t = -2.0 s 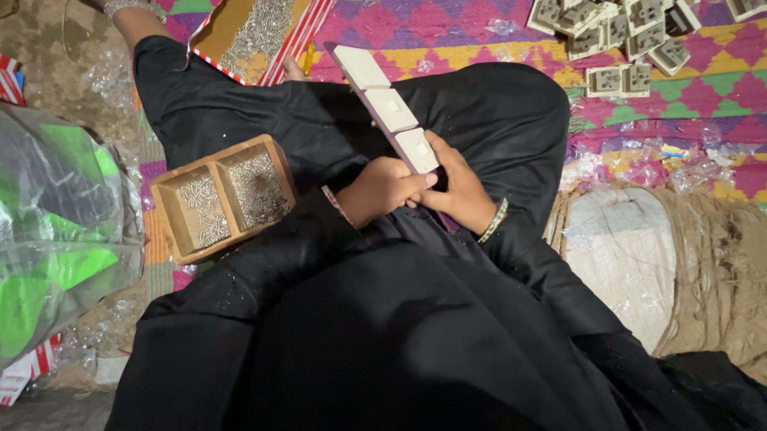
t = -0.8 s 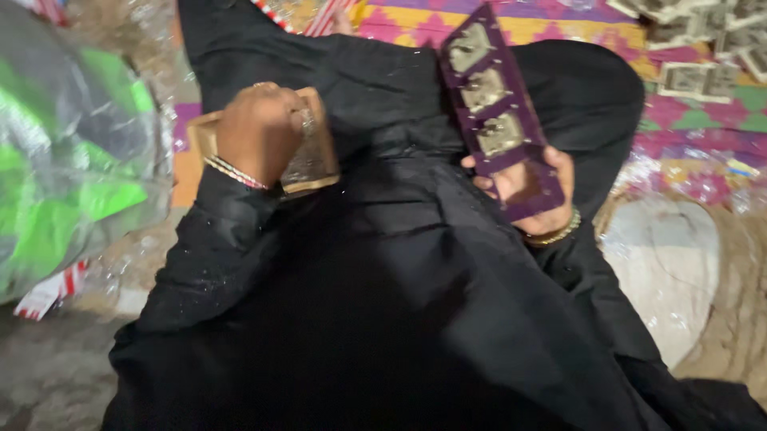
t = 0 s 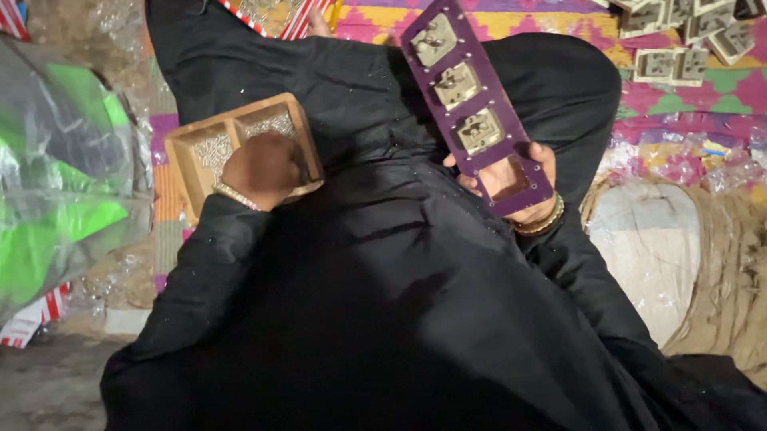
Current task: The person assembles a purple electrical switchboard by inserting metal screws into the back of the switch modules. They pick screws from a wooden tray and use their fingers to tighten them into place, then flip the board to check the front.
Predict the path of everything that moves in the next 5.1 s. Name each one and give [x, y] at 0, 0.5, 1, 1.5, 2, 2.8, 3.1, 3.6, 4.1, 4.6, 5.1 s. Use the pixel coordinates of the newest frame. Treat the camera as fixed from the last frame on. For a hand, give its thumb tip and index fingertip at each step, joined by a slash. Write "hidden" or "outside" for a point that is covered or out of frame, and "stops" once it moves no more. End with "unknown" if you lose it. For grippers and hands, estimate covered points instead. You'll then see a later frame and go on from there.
purple switchboard with white switches: [476, 108] [489, 114] [494, 118] stops
left hand: [291, 164]/[295, 159] [419, 139]/[415, 138] [453, 133]/[450, 133] [450, 129]/[447, 128] [458, 138]/[455, 133] [451, 138]/[458, 132] [456, 141]/[457, 133] [453, 137]/[462, 135] [446, 134]/[450, 125] [453, 138]/[454, 123] [451, 138]/[450, 123]
right hand: [539, 145]/[467, 131] [553, 147]/[484, 124] [557, 148]/[483, 133] [553, 150]/[480, 135] [557, 148]/[484, 133] [552, 149]/[483, 134] stops

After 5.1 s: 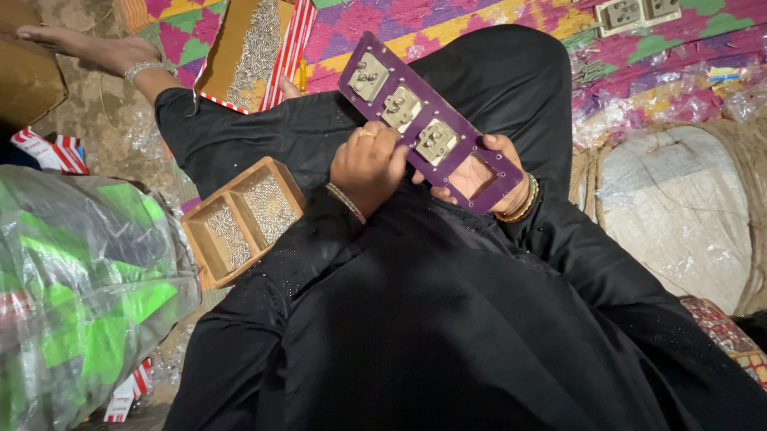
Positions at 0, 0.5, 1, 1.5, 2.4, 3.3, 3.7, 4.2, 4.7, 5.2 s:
purple switchboard with white switches: [429, 126] [428, 128] [428, 125] [410, 138] [391, 128] [398, 135] [403, 139] [416, 146] stops
left hand: [403, 149]/[395, 137] [401, 148]/[391, 138] [401, 149]/[392, 139] [383, 163]/[403, 97] [353, 139]/[389, 93] [367, 132]/[403, 92] [368, 139]/[408, 100] [311, 156]/[303, 105] [281, 202]/[271, 188] [278, 204]/[278, 201]
right hand: [488, 135]/[421, 140] [490, 137]/[422, 140] [491, 137]/[424, 137] [474, 152]/[412, 155] [481, 125]/[415, 144] [418, 182]/[404, 141] [418, 190]/[397, 147] [428, 182]/[414, 166] [428, 174]/[415, 162] [426, 175]/[413, 163]

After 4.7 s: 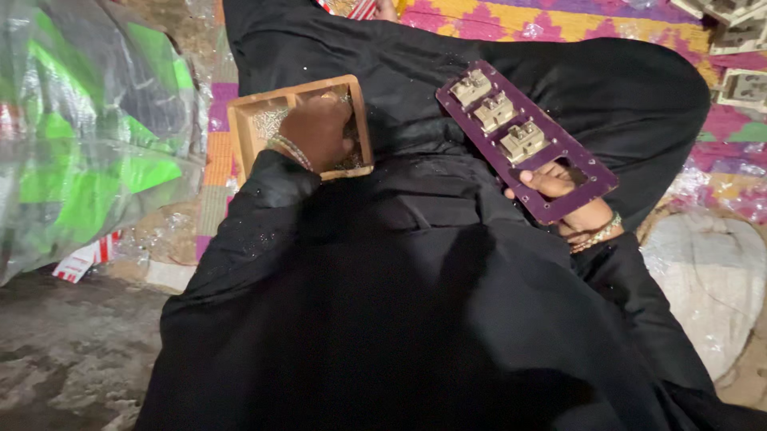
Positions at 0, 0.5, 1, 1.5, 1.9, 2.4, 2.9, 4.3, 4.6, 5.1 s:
left hand: [348, 138]/[342, 119] [342, 139]/[341, 135] [479, 157]/[479, 151] [507, 164]/[504, 158] [506, 167]/[506, 163] [505, 164]/[506, 157] [504, 166]/[506, 161] stops
right hand: [523, 175]/[508, 156] [523, 175]/[508, 156] [524, 172]/[507, 165] [522, 172]/[505, 169] [523, 172]/[506, 167] [521, 170]/[505, 171] stops

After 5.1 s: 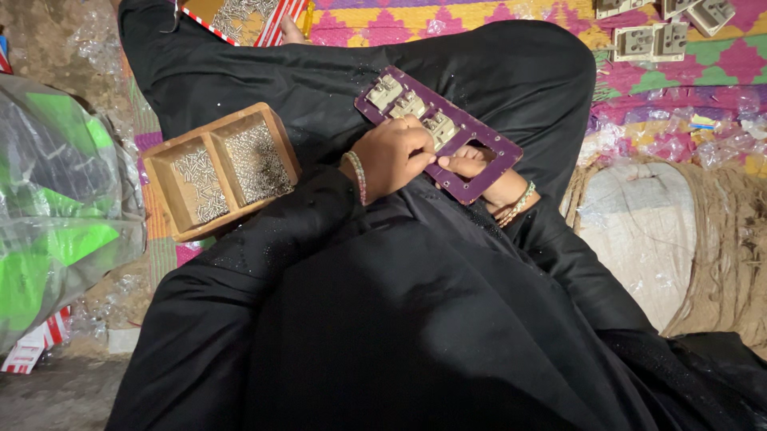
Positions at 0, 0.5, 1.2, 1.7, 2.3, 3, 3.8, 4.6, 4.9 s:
purple switchboard with white switches: [439, 133] [438, 132] [438, 133] [437, 133] [436, 132] [454, 125] [451, 122] [445, 133] [442, 138]
left hand: [430, 157]/[427, 153] [427, 159]/[422, 145] [416, 148]/[422, 143] [419, 150]/[420, 143] [420, 154]/[420, 142] [582, 275]/[653, 245] unknown
right hand: [446, 160]/[433, 162] [444, 160]/[429, 156] [445, 160]/[432, 154] [444, 160]/[430, 153] [443, 158]/[429, 152] [415, 161]/[402, 153] [422, 162]/[408, 153] [434, 163]/[421, 155] [449, 167]/[438, 158]

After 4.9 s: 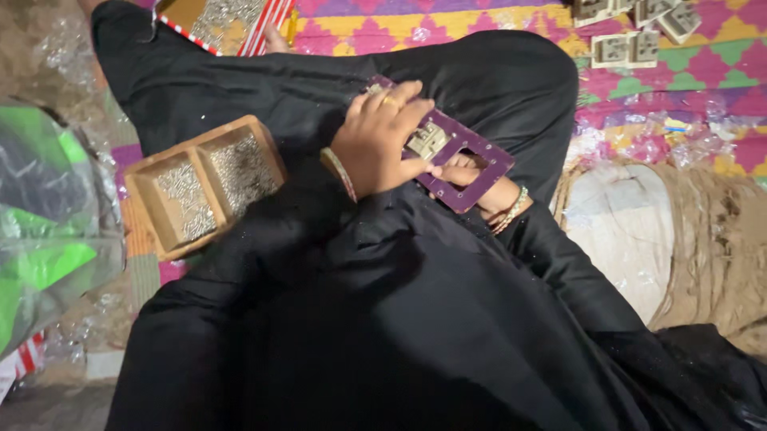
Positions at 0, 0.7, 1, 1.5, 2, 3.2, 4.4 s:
purple switchboard with white switches: [429, 141] [432, 149] [434, 155] [442, 164] [436, 195] [347, 108] [323, 110]
left hand: [427, 163]/[428, 101] [420, 170]/[427, 125] [419, 169]/[425, 123] [392, 164]/[409, 83] [381, 184]/[412, 124] [316, 169]/[306, 79] [307, 154]/[280, 98]
right hand: [436, 170]/[425, 162] [436, 175]/[425, 172] [438, 177]/[423, 145] [472, 202]/[459, 179] [493, 212]/[476, 189] [463, 67]/[437, 69] [487, 58]/[509, 47]

